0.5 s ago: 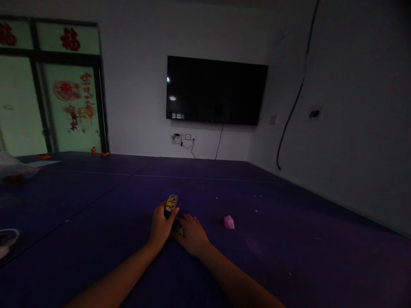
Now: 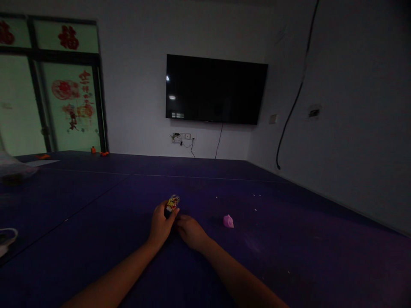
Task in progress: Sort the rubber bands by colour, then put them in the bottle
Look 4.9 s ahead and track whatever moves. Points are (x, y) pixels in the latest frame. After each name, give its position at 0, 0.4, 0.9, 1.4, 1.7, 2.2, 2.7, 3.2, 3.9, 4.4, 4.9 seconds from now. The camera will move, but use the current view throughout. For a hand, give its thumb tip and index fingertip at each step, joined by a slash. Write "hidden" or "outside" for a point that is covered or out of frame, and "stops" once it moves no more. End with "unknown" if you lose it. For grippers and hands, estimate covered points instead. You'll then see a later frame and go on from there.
small clear plastic bottle: (171, 204) (173, 207) (178, 211) (186, 221) (189, 224) (189, 225) (189, 225) (191, 226) (191, 224) stops
bunch of colourful rubber bands: (183, 227) (186, 225) (190, 223) (200, 221) (205, 213) (206, 211) (202, 212) (201, 216) (199, 213) stops
left hand: (177, 208)/(172, 203) (177, 210)/(173, 203) (176, 216)/(178, 207) (181, 226)/(188, 215) (183, 229)/(189, 218) (186, 230)/(188, 219) (190, 229)/(189, 219) (192, 231)/(190, 221) (190, 229)/(189, 220) stops
right hand: (178, 229)/(169, 230) (182, 221)/(177, 226) (191, 205)/(189, 216) (211, 197)/(205, 211) (216, 196)/(209, 209) (216, 195)/(208, 207) (212, 195)/(205, 206) (209, 196)/(204, 208) (204, 197)/(200, 206) (202, 199)/(196, 204) (205, 196)/(196, 205)

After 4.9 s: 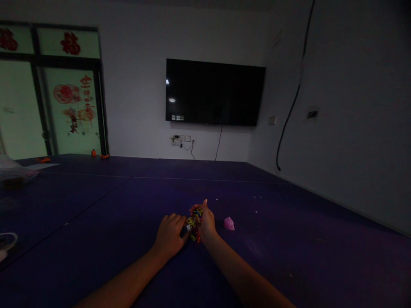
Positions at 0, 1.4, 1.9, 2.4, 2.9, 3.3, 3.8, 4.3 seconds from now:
small clear plastic bottle: (189, 226) (186, 224) (183, 221) (183, 221) (184, 222) (184, 223) (182, 221) (171, 206)
bunch of colourful rubber bands: (196, 216) (196, 223) (193, 224) (194, 225) (192, 231) (190, 236) stops
left hand: (188, 231)/(187, 223) (184, 228)/(187, 219) (182, 224)/(184, 215) (182, 226)/(182, 217) (184, 226)/(184, 216) (183, 226)/(185, 217) (184, 225)/(185, 215) (178, 210)/(173, 207)
right hand: (205, 199)/(196, 208) (188, 220)/(187, 205) (189, 214)/(188, 205) (195, 206)/(191, 203) (193, 206)/(191, 200) (190, 216)/(192, 198) (189, 215)/(188, 201) (195, 204)/(189, 204)

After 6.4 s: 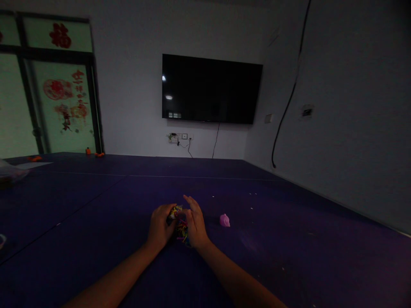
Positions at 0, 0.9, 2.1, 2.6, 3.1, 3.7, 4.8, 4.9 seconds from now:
right hand: (187, 211)/(179, 206) (192, 210)/(181, 214) (184, 212)/(180, 197) (184, 213)/(179, 200) (191, 211)/(180, 213) (191, 211)/(180, 211) (198, 204)/(189, 205) (199, 205)/(189, 209)

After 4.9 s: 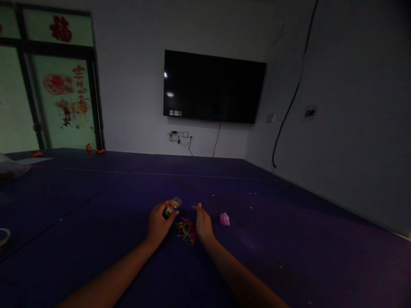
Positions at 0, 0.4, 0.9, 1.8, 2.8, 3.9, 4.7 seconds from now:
small clear plastic bottle: (172, 206) (171, 205) (171, 206) (171, 205) (184, 221) stops
bunch of colourful rubber bands: (186, 230) (183, 230) (182, 228) (180, 224) (200, 210) (196, 210) (192, 212)
left hand: (176, 211)/(173, 203) (175, 208)/(171, 201) (176, 209)/(171, 201) (176, 208)/(171, 201) (182, 224)/(185, 215) stops
right hand: (200, 203)/(190, 207) (172, 239)/(174, 217) (176, 228)/(170, 230) (179, 208)/(184, 222) (210, 191)/(204, 205) (204, 191)/(198, 202) (200, 193)/(194, 204)

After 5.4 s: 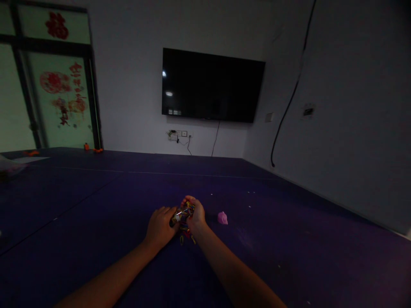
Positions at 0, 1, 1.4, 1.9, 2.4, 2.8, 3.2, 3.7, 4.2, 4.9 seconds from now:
small clear plastic bottle: (180, 216) (177, 217) (178, 215) (179, 216) (176, 214) (174, 213) (174, 212) (173, 210) (170, 206) (174, 213)
bunch of colourful rubber bands: (189, 211) (185, 223) (183, 225) (184, 230) (181, 233) stops
left hand: (177, 221)/(179, 209) (176, 220)/(179, 209) (176, 219)/(179, 209) (177, 220)/(179, 210) (176, 218)/(178, 210) (176, 216)/(176, 207) (177, 215)/(176, 206) (177, 212)/(175, 204) (175, 209)/(172, 202) (176, 217)/(178, 206)
right hand: (189, 201)/(187, 200) (180, 208)/(180, 199) (186, 204)/(184, 198) (188, 198)/(185, 194) (183, 197)/(185, 191) (180, 199)/(182, 195) (180, 198)/(180, 199) (190, 191)/(180, 196) (180, 206)/(176, 197) (181, 203)/(178, 191)

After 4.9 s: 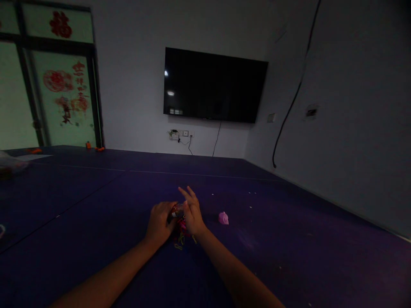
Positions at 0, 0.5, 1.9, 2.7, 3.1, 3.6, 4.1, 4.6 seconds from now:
small clear plastic bottle: (175, 212) (175, 212) (164, 201) stops
bunch of colourful rubber bands: (182, 233) (182, 233) (182, 233) hidden hidden (178, 226) stops
left hand: (177, 216)/(179, 206) (176, 215)/(178, 205) (170, 203)/(165, 198) stops
right hand: (182, 202)/(180, 191) (185, 200)/(176, 203) (182, 221)/(172, 222) (170, 247)/(166, 230) (172, 230)/(167, 220) (178, 219)/(174, 221) (171, 214)/(169, 207) (169, 236)/(178, 219)

